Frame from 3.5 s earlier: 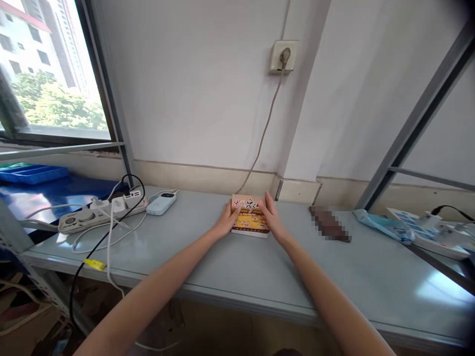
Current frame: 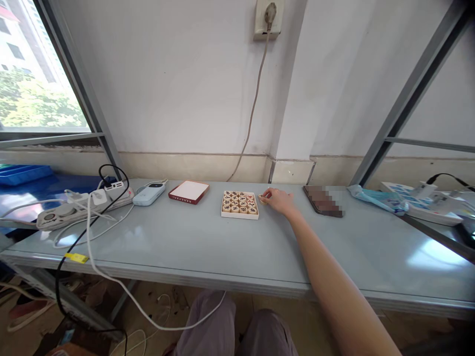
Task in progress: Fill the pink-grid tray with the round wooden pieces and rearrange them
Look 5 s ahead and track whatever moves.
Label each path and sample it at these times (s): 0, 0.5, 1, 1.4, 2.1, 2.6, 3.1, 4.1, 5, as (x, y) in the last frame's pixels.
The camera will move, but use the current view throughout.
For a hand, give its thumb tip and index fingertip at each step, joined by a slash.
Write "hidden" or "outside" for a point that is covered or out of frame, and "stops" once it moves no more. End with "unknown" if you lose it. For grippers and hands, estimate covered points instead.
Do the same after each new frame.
round wooden chess piece: hidden (250, 200) (258, 198) (263, 200) (263, 200) (263, 200) hidden hidden hidden
round wooden chess piece: hidden hidden hidden hidden (253, 209) (273, 211) hidden hidden hidden
right hand: (263, 197)/(266, 198) (249, 203)/(248, 204) (256, 199)/(257, 198) (264, 208)/(268, 206) (252, 213)/(251, 209) (271, 211)/(277, 211) (257, 200)/(253, 194) (253, 202)/(245, 197) (252, 196)/(253, 193)

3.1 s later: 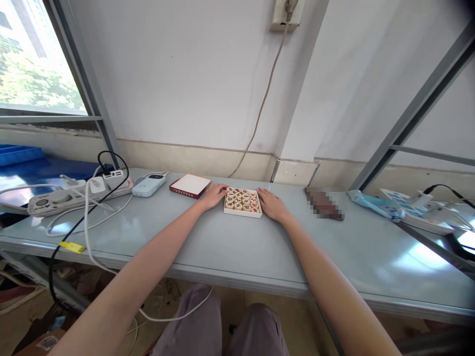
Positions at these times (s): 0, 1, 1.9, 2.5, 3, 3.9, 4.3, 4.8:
round wooden chess piece: hidden (249, 197) (256, 193) (274, 191) hidden hidden hidden hidden
right hand: (259, 198)/(255, 192) (256, 200)/(248, 195) (256, 194)/(256, 191) (273, 191)/(269, 191) (252, 206)/(249, 202) (249, 212)/(243, 207) (251, 211)/(244, 208) (253, 211)/(247, 207)

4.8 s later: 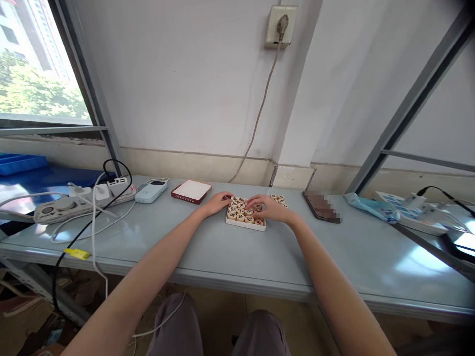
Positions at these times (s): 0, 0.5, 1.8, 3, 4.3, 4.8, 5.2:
round wooden chess piece: hidden hidden hidden hidden (243, 210) (267, 199) (266, 197)
right hand: (253, 216)/(247, 212) (255, 206)/(254, 202) (255, 214)/(253, 210) (248, 203)/(246, 199) (248, 217)/(240, 210) (267, 200)/(268, 198) (268, 198)/(266, 197)

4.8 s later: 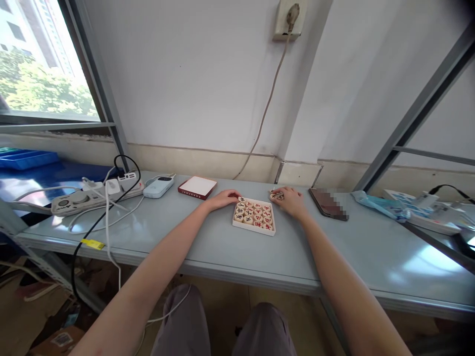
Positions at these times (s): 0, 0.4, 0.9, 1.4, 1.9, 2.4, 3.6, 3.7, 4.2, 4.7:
round wooden chess piece: hidden hidden (248, 212) (278, 198) hidden hidden hidden hidden hidden hidden
round wooden chess piece: hidden hidden hidden hidden (241, 200) (241, 200) (243, 200) (243, 200) (254, 193) (262, 194)
right hand: (273, 196)/(273, 194) (274, 194)/(272, 194) (251, 217)/(246, 211) (276, 201)/(276, 199) (254, 225)/(245, 217) (253, 222)/(248, 215) (249, 205)/(243, 199) (246, 206)/(241, 200) (253, 196)/(254, 194) (268, 197)/(266, 191)

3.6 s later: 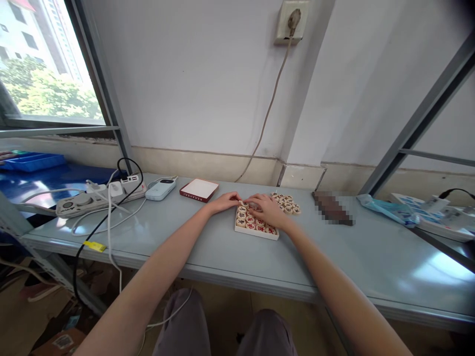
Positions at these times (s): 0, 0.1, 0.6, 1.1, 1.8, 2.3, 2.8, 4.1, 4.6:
round wooden chess piece: (245, 203) (245, 203) (256, 196) (265, 197) hidden hidden hidden hidden hidden
round wooden chess piece: hidden hidden hidden (242, 209) (242, 209) (243, 207) (258, 197) hidden hidden
round wooden chess piece: hidden hidden hidden (241, 215) (241, 215) hidden hidden (248, 205) (272, 200)
right hand: (251, 208)/(245, 202) (248, 209)/(243, 203) (255, 200)/(256, 197) (270, 200)/(268, 194) (268, 195)/(267, 191) (247, 212)/(244, 208) (258, 199)/(260, 196) (250, 206)/(247, 201) (272, 202)/(270, 201)

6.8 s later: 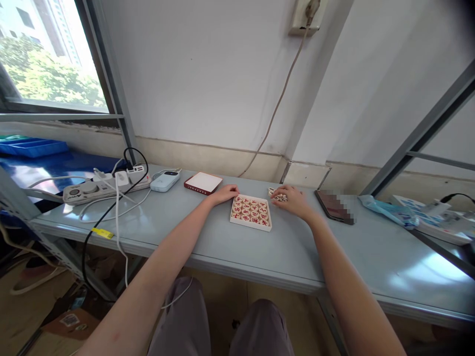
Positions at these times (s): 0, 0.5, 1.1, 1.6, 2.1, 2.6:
right hand: (273, 200)/(272, 199) (263, 205)/(263, 204) stops

